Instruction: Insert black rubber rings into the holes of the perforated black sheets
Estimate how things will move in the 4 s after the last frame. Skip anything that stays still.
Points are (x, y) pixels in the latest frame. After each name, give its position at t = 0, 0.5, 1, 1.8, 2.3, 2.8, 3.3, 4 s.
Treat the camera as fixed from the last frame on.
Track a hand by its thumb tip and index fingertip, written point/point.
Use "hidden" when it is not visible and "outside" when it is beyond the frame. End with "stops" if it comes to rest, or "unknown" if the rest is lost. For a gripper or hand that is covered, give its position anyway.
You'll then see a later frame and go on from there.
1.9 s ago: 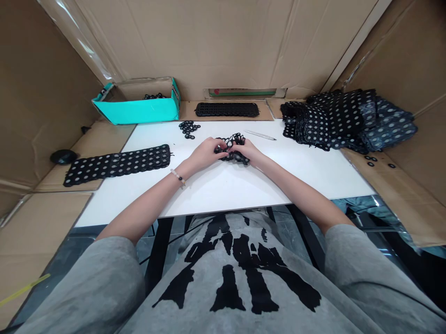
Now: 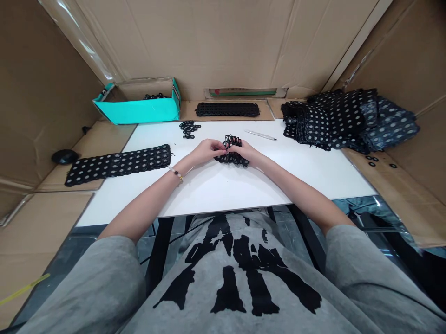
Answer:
perforated black sheet: (232, 150) (232, 150) (230, 149) (227, 147) stops
small black rubber ring: hidden hidden hidden hidden hidden (188, 131) (210, 143) (211, 136)
left hand: (227, 153)/(225, 153) (230, 155)/(225, 154) (229, 151)/(223, 151) (205, 135)/(205, 137) (208, 136)/(206, 137) (198, 132)/(196, 131) (219, 144)/(214, 142) (216, 145)/(213, 136)

